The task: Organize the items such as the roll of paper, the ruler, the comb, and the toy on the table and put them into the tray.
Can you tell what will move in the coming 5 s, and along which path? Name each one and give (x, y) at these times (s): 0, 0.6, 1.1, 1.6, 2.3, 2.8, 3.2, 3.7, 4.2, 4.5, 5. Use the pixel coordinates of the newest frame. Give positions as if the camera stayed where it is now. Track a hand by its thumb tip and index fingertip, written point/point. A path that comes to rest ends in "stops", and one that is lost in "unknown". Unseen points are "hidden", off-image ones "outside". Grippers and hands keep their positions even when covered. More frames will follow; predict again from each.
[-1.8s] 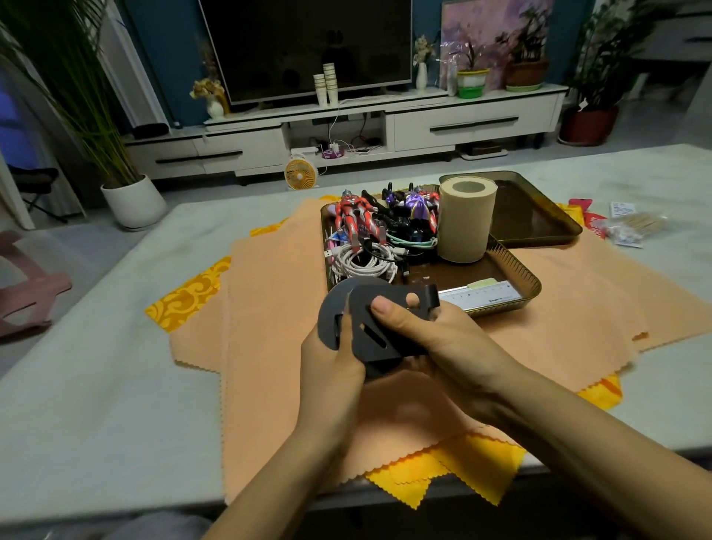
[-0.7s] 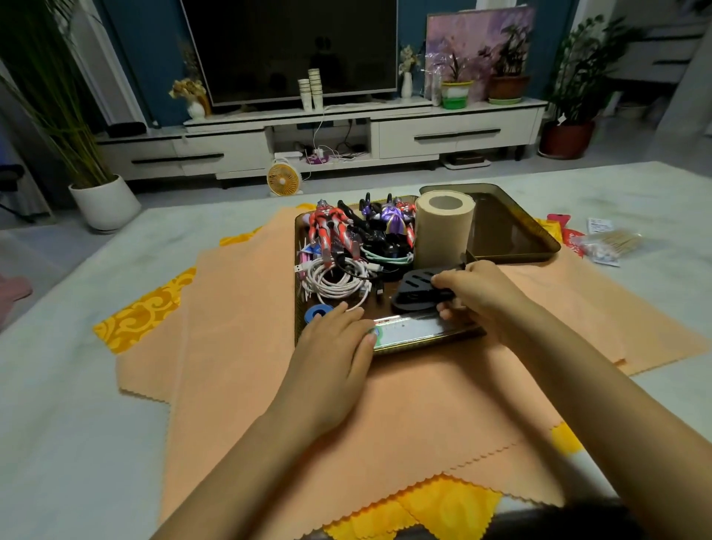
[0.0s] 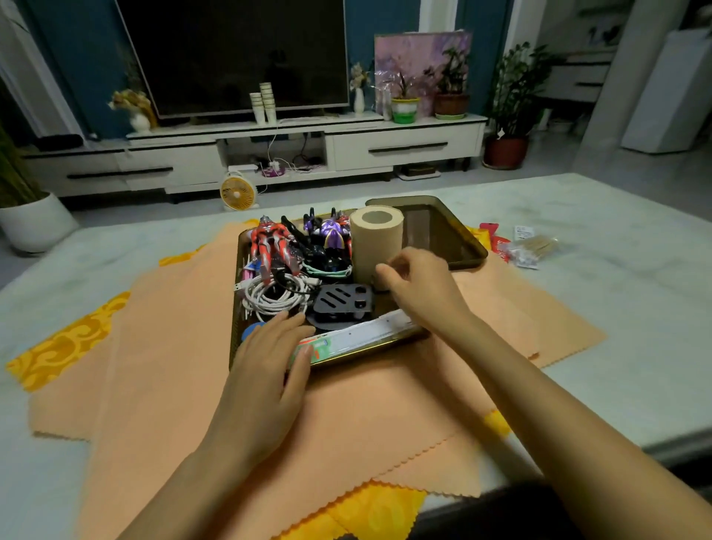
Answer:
clear bag of wooden sticks: (535, 247) (550, 241) (554, 246) (371, 212) (279, 332) (294, 329) stops
ruler in orange-topped sleeve: (524, 236) (524, 236) (524, 236) (524, 236) (524, 236) (524, 236) (544, 247) (558, 268) (394, 256) (329, 329) (341, 326)
brown tray with assorted items: (323, 295) (323, 295) (323, 295) (323, 295) (323, 295) (323, 295) (323, 295) (323, 295) (323, 295) (323, 295) (336, 290)
left hand: (308, 350)/(318, 332) (512, 332)/(522, 310) (501, 327)/(510, 316) (439, 292)/(407, 265) (354, 319)/(346, 304) (521, 321)/(514, 304) (519, 315)/(516, 303) (514, 315)/(512, 311) (481, 335)/(488, 319) (255, 342)/(263, 323) (234, 321)/(253, 340)
right hand: (373, 266)/(384, 266) (521, 267)/(520, 239) (533, 261)/(538, 257) (444, 236)/(435, 217) (399, 267)/(383, 266) (536, 269)/(537, 244) (533, 257)/(540, 271) (575, 293)/(587, 285) (452, 251)/(443, 244) (396, 322)/(372, 316) (431, 283)/(432, 278)

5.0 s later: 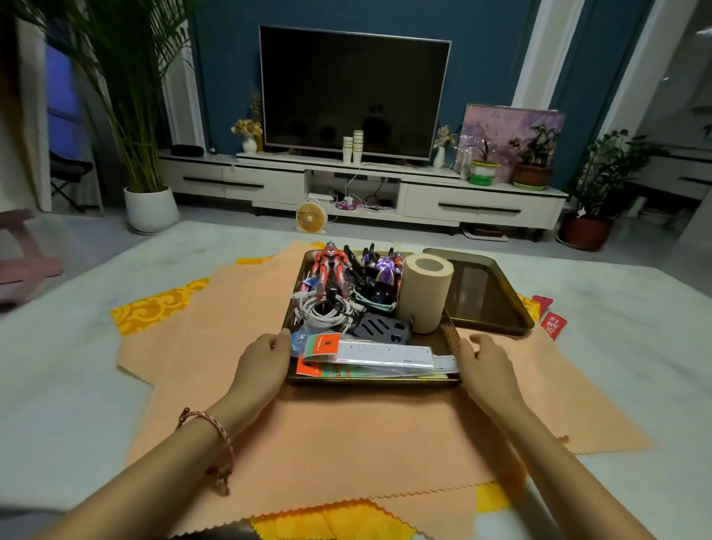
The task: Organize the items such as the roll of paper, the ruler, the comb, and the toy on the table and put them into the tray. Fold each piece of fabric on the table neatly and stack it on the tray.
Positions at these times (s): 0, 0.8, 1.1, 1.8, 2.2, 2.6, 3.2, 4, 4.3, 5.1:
dark gray folding phone stand: (382, 328) (280, 301) (204, 270) (177, 267) stops
clear bag of wooden sticks: (303, 341) (199, 312) (121, 275) hidden hidden hidden hidden hidden hidden hidden
ruler in orange-topped sleeve: (369, 354) (266, 322) (183, 284) (146, 280) stops
brown tray with assorted items: (373, 321) (268, 294) (191, 264) (173, 264) stops
dark olive plastic tray: (482, 292) (482, 292) (482, 292) (482, 292) (482, 292) (478, 296) (679, 366) (688, 368) stops
peach fabric with zigzag edges: (350, 395) (350, 395) (350, 395) (350, 395) (350, 395) (350, 395) (350, 395) (345, 349) (358, 356) (393, 415)
left hand: (282, 323)/(291, 345) (176, 308)/(183, 324) (102, 273)/(106, 285) (81, 244)/(92, 246) (377, 352)/(381, 325) (450, 398)/(435, 356) (447, 399)/(432, 354) (432, 473)/(437, 426) (400, 457)/(427, 408) unknown
right hand: (463, 338)/(465, 334) (354, 309)/(353, 328) (266, 280)/(267, 292) (262, 284)/(260, 293) (435, 322)/(443, 295) (453, 317)/(451, 316) (634, 390)/(626, 388) (508, 387)/(523, 400) (552, 363)/(557, 381) (663, 460)/(616, 434)

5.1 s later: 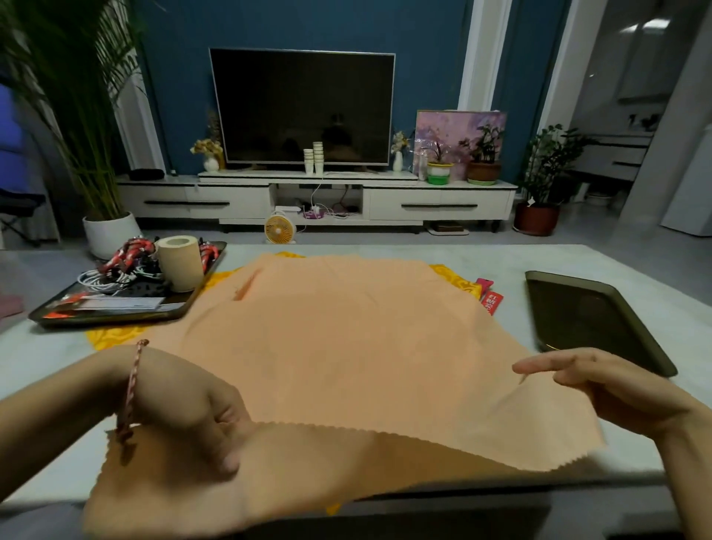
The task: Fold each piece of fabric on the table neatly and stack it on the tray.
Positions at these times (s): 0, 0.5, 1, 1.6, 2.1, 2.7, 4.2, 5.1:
peach fabric with zigzag edges: (345, 384) (311, 364) (291, 343) (304, 370) (324, 389) (317, 395) (317, 385) (308, 390)
right hand: (543, 384)/(515, 372) (455, 354)/(452, 362) (410, 324)/(428, 308) (490, 366)/(490, 366) (323, 362)/(330, 330) (320, 362)/(328, 338) (314, 449)/(309, 386) (453, 405)/(472, 396)

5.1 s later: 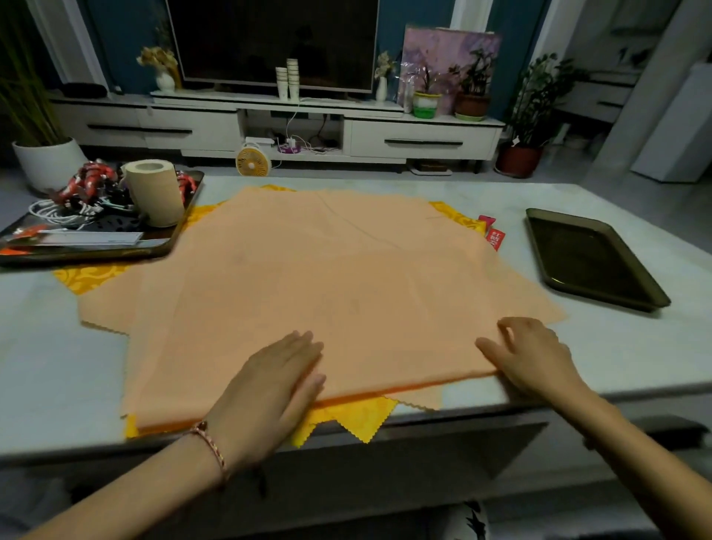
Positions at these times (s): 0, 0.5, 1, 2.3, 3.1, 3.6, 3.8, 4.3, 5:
peach fabric with zigzag edges: (317, 328) (325, 327) (281, 318) (246, 330) (253, 330) (282, 330) (275, 304) (280, 323) (283, 322)
left hand: (331, 371)/(321, 352) (308, 348)/(311, 325) (226, 292)/(237, 318) (263, 426)/(269, 353) (252, 419)/(263, 345) (192, 326)/(193, 347) (190, 292)/(194, 319) (197, 305)/(183, 286) (268, 286)/(254, 287)
right hand: (474, 339)/(489, 329) (507, 301)/(507, 316) (185, 361)/(200, 342) (275, 361)/(264, 347) (322, 353)/(302, 346) (360, 367)/(354, 352) (348, 281)/(338, 284) (336, 281)/(353, 291) (301, 278)/(310, 275)

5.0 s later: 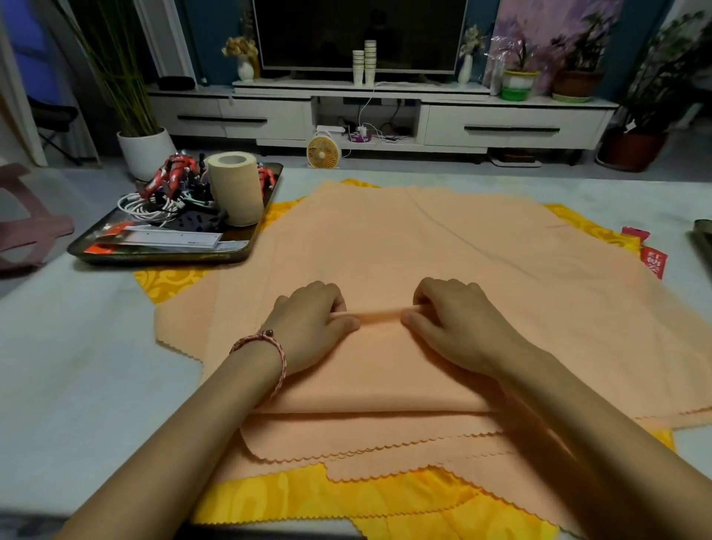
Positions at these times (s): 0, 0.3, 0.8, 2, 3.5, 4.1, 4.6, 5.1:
dark olive plastic tray: (704, 236) (704, 236) (704, 236) (704, 236) outside outside stops
peach fabric with zigzag edges: (376, 362) (403, 385) (443, 358) (477, 381) outside outside outside outside
left hand: (359, 313)/(343, 314) (384, 322)/(378, 310) (397, 317)/(398, 327) (464, 401)/(457, 371) outside outside outside (594, 395)/(575, 319)
right hand: (401, 307)/(411, 303) (381, 351)/(398, 325) (456, 350)/(434, 317) (546, 328)/(509, 321) outside outside outside outside/(695, 317)

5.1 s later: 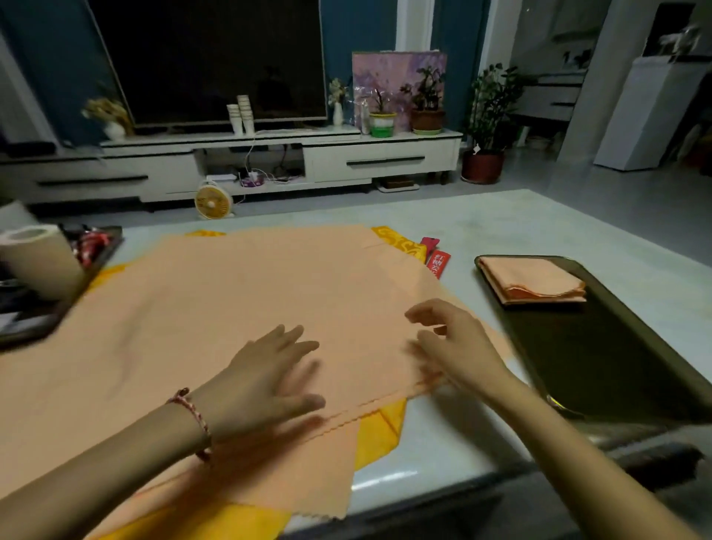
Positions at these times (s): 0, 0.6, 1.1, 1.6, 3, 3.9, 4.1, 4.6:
peach fabric with zigzag edges: (250, 317) (265, 319) (266, 319) (284, 355) (278, 347) (284, 354) stops
left hand: (333, 389)/(331, 327) (212, 409)/(253, 375) (140, 420)/(165, 421) (50, 429)/(42, 435) (28, 388)/(22, 400) (28, 403)/(13, 432) (44, 397)/(27, 407) (143, 405)/(153, 358)
right hand: (429, 323)/(410, 306) (320, 403)/(322, 385) (362, 352)/(348, 355) (355, 368)/(358, 374) (412, 326)/(424, 337) (402, 329)/(416, 343) (413, 324)/(426, 331) (294, 356)/(288, 334)

